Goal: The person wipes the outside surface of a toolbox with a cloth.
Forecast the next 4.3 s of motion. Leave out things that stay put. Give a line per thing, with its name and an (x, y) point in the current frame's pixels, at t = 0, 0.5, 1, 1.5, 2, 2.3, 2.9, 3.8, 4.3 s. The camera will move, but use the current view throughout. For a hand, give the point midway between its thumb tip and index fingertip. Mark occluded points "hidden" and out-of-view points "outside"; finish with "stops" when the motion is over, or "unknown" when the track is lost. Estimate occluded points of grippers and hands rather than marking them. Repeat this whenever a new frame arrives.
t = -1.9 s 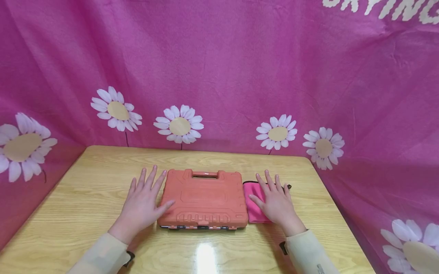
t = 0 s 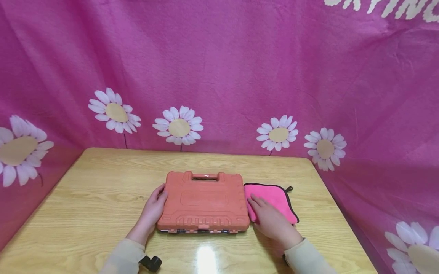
pink cloth with black trim: (270, 202) (269, 202) (266, 200) (258, 185) (224, 180) (210, 177) (197, 176) (196, 195) (196, 208)
right hand: (252, 206) (254, 202) (262, 189) (264, 170) (222, 166) (200, 175) (185, 181) (183, 203) (182, 218)

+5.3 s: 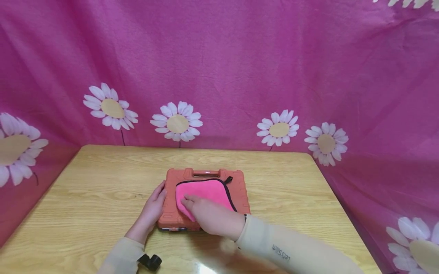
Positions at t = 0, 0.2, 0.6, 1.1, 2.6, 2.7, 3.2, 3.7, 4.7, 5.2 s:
pink cloth with black trim: (205, 198) (209, 189) (215, 178) (217, 176) (218, 212) (218, 212) (218, 202) (223, 187) (234, 171) (237, 178)
right hand: (192, 203) (197, 192) (203, 180) (201, 179) (207, 223) (208, 222) (206, 211) (214, 192) (224, 170) (225, 179)

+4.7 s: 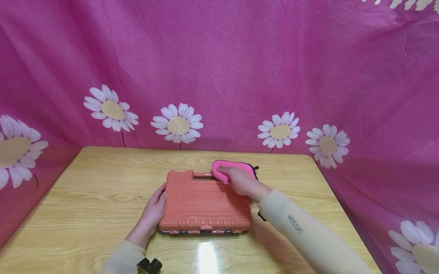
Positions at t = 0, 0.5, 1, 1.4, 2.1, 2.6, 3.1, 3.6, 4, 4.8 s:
pink cloth with black trim: (235, 174) (237, 180) (239, 198) (240, 209) (241, 218) (237, 206) (240, 193) (242, 184) (239, 180) (234, 172)
right hand: (225, 172) (226, 181) (229, 204) (231, 216) (233, 228) (231, 209) (232, 194) (231, 181) unknown

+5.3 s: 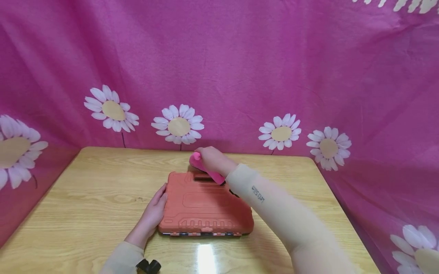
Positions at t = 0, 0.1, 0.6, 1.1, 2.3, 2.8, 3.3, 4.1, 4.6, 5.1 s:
pink cloth with black trim: (209, 169) (205, 169) (193, 170) (194, 170) (209, 171) (216, 172) (225, 171) (245, 174) (254, 187) (258, 199)
right hand: (201, 155) (196, 158) (186, 171) (192, 171) (210, 169) (219, 170) (226, 172) (244, 172) (252, 176) (257, 192)

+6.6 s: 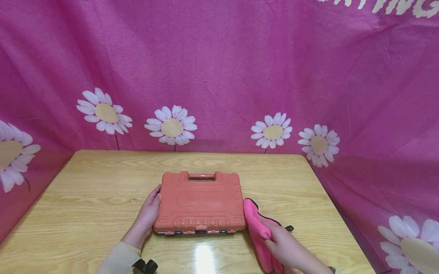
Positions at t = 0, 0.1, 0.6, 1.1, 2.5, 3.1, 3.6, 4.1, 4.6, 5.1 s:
pink cloth with black trim: (262, 234) (262, 236) (257, 242) (245, 245) (195, 248) (179, 249) (173, 249) (171, 250) (180, 249) (203, 235)
right hand: (258, 229) (259, 231) (256, 237) (243, 241) (200, 243) (182, 244) (177, 243) (175, 243) (190, 244) (210, 215)

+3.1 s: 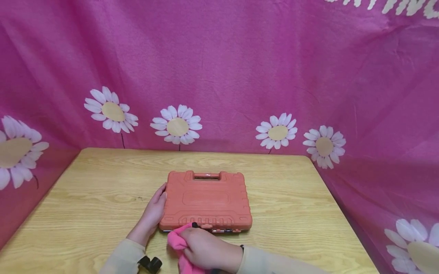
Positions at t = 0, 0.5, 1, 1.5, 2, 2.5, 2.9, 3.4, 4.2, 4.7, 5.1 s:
pink cloth with black trim: (185, 248) (178, 248) (176, 248) (185, 248) (209, 234) (247, 188) (270, 177) (280, 176) stops
right hand: (187, 243) (182, 242) (180, 242) (196, 243) (216, 215) (263, 169) (284, 161) (292, 165) stops

